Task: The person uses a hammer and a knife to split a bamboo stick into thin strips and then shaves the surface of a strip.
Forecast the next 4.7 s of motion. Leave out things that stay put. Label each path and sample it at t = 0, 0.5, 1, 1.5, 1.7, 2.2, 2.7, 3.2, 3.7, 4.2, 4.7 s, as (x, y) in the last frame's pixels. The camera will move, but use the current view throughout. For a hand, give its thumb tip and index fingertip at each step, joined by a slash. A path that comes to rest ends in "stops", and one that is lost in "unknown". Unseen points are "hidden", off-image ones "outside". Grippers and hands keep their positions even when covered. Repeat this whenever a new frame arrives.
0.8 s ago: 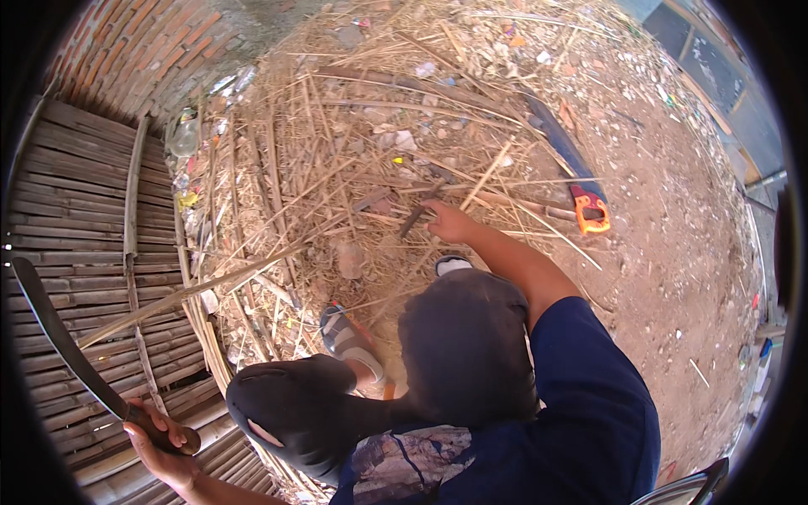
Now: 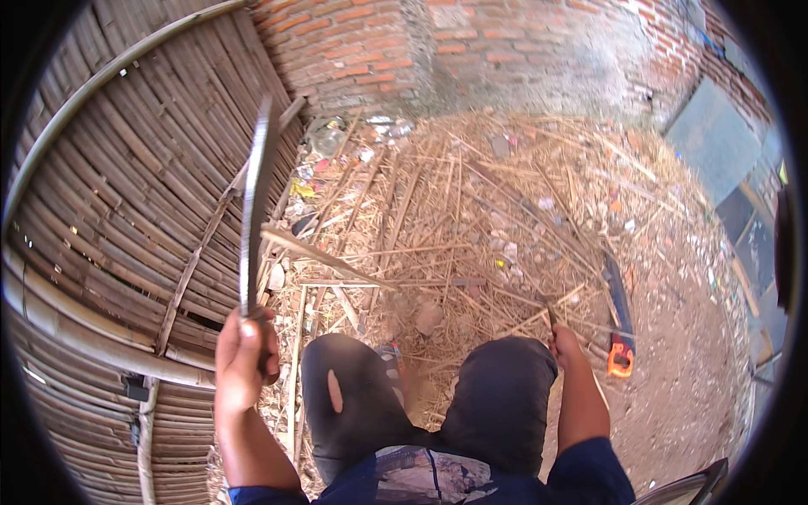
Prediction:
long machete knife: (252, 240) (294, 228) (292, 241) (284, 233) (292, 235) (300, 240) (285, 234) (288, 233) (296, 244) (293, 236) (296, 235)
ball-peen hammer with dark handle: (552, 318) (581, 214) (345, 196) (345, 187) (302, 134) (340, 204) (350, 228) (328, 224) (340, 235) (309, 179) (314, 237)
flat bamboo stick: (322, 258) (315, 286) (314, 295) (310, 299) (312, 302) stops
left hand: (247, 317)/(266, 314) (285, 311)/(298, 317) (292, 311)/(299, 322) (283, 310)/(304, 316) (290, 319)/(312, 324) (299, 322)/(322, 325) (288, 311)/(312, 317) (289, 313)/(314, 320) (290, 321)/(316, 328) stops
right hand: (553, 323)/(550, 331) (606, 282)/(612, 239) (436, 265)/(420, 193) (414, 266)/(407, 194) (391, 267)/(390, 151) (410, 288)/(401, 205) (419, 296)/(402, 219) (392, 298)/(377, 230) (400, 296)/(386, 235) (399, 318)/(374, 219) (388, 319)/(354, 243)

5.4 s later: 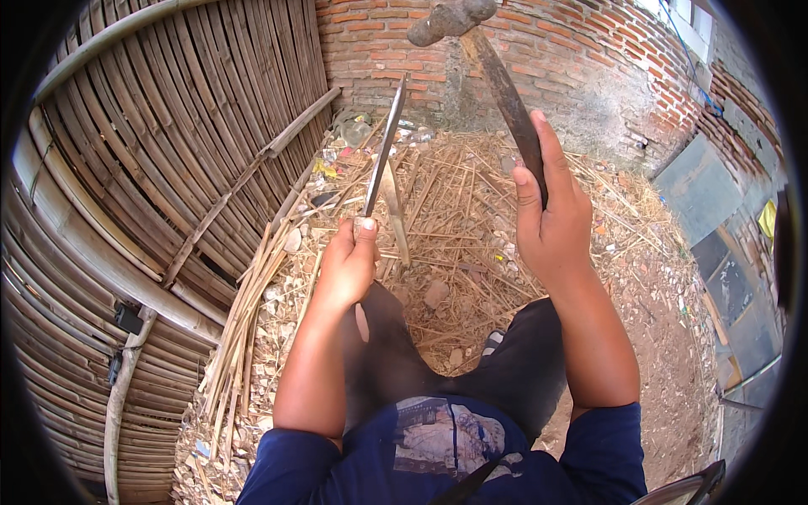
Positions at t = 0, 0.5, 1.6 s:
long machete knife: (384, 154) (373, 156) (403, 164)
ball-peen hammer with dark handle: (504, 95) (474, 163) (447, 155)
left hand: (367, 220)/(369, 235) (362, 224)/(366, 237) (389, 226)/(391, 238)
right hand: (514, 173)/(531, 116) (497, 201)/(501, 160) (488, 214)/(476, 167)

